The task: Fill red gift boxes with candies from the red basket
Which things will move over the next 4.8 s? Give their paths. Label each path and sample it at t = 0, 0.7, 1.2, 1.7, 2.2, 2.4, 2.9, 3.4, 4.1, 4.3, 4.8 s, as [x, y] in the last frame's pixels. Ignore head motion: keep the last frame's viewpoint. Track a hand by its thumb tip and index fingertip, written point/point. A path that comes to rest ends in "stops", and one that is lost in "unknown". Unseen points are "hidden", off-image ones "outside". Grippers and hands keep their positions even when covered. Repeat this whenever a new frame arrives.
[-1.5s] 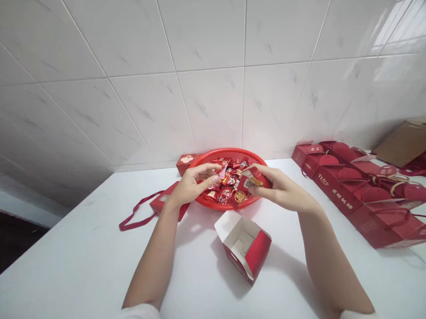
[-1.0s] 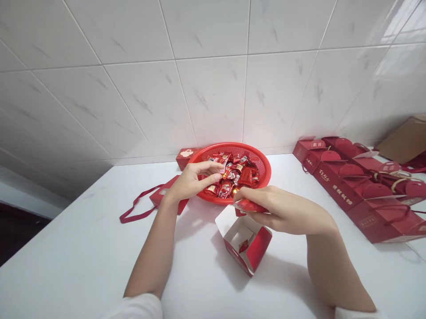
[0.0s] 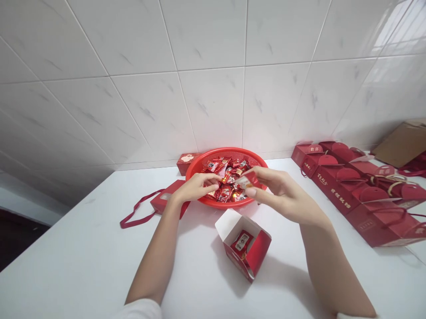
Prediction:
white and yellow wrapped candy: [244, 183] [239, 247] stops
left hand: [221, 186]/[224, 183] [220, 195]/[224, 188] [223, 205]/[231, 188] [224, 205]/[232, 191] [224, 205]/[230, 195] [223, 204]/[227, 195] [224, 203]/[229, 195] [223, 205]/[233, 195] [226, 206]/[238, 199] [226, 204]/[237, 200] [231, 190]/[236, 192]
right hand: [246, 188]/[245, 191] [248, 202]/[238, 196] [258, 183]/[251, 181] [257, 187]/[247, 181] [256, 189]/[247, 182] [258, 188]/[248, 180] [259, 188]/[249, 179] [257, 188]/[248, 184] stops

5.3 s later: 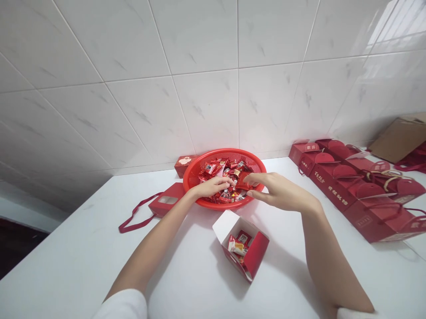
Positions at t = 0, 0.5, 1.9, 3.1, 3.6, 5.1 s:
left hand: [230, 185]/[236, 189] [220, 193]/[223, 192] [213, 203]/[224, 202] [221, 190]/[228, 178] [213, 201]/[215, 200] [229, 184]/[229, 185]
right hand: [249, 191]/[244, 189] [243, 211]/[243, 213] [232, 188]/[228, 184] [238, 188]/[233, 186] [239, 186]/[234, 184] [231, 181]/[233, 183]

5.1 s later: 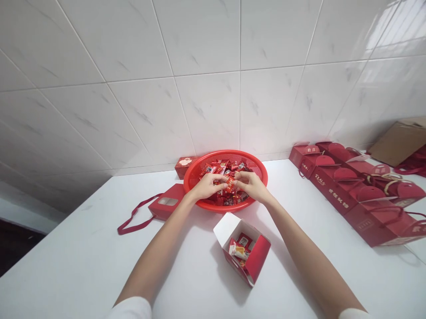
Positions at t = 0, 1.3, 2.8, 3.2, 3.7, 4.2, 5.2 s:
red gift box with white lining: [244, 250] [247, 245] [246, 215] [269, 239] [269, 228] [269, 227] [284, 227]
red and orange wrapped candy: [230, 184] [238, 238] hidden hidden hidden hidden hidden
left hand: [230, 185]/[230, 186] [229, 220]/[234, 229] [238, 221]/[239, 210] [258, 243]/[249, 244] [261, 224]/[260, 216] [262, 226]/[268, 220] [275, 251]/[283, 225]

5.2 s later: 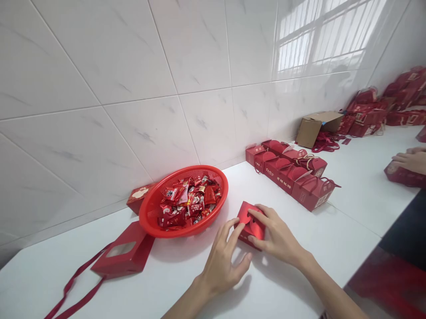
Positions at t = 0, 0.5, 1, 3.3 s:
red gift box with white lining: [252, 225] [358, 164] [329, 177] hidden
left hand: [245, 252]/[246, 224] [253, 269]/[262, 256] [254, 267]/[264, 261] unknown
right hand: [250, 234]/[247, 212] [350, 163]/[365, 149] [324, 175]/[332, 165] unknown

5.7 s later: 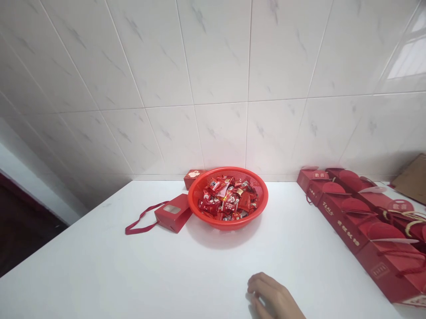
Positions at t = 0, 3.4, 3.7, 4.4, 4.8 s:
red gift box with cord handles: hidden hidden hidden [141, 223] [148, 216]
red and pink patterned gift box: hidden hidden hidden [165, 193] [175, 187]
loose red ribbon: hidden hidden hidden [119, 287] [137, 276]
right hand: [255, 296]/[250, 303] [260, 304]/[252, 308] [258, 303]/[253, 312] [259, 297]/[257, 308] [258, 293]/[252, 298]

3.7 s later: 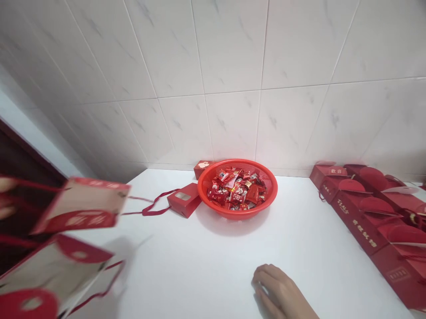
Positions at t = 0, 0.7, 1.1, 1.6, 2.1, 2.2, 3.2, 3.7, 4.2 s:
red gift box with cord handles: hidden [154, 205] [160, 199] [200, 254] [203, 249] [200, 252] [199, 261] [208, 254] [231, 255]
red and pink patterned gift box: hidden [175, 180] [185, 176] stops
loose red ribbon: hidden [136, 259] [151, 251] [164, 268] [158, 266] [158, 266] [308, 155] hidden hidden
right hand: [261, 287]/[256, 295] [262, 282]/[259, 291] [261, 279]/[254, 282] [249, 280]/[246, 244] [236, 251]/[225, 239] [219, 235]/[208, 227] [335, 147]/[326, 146] [385, 184]/[386, 179] [270, 233]/[255, 226]

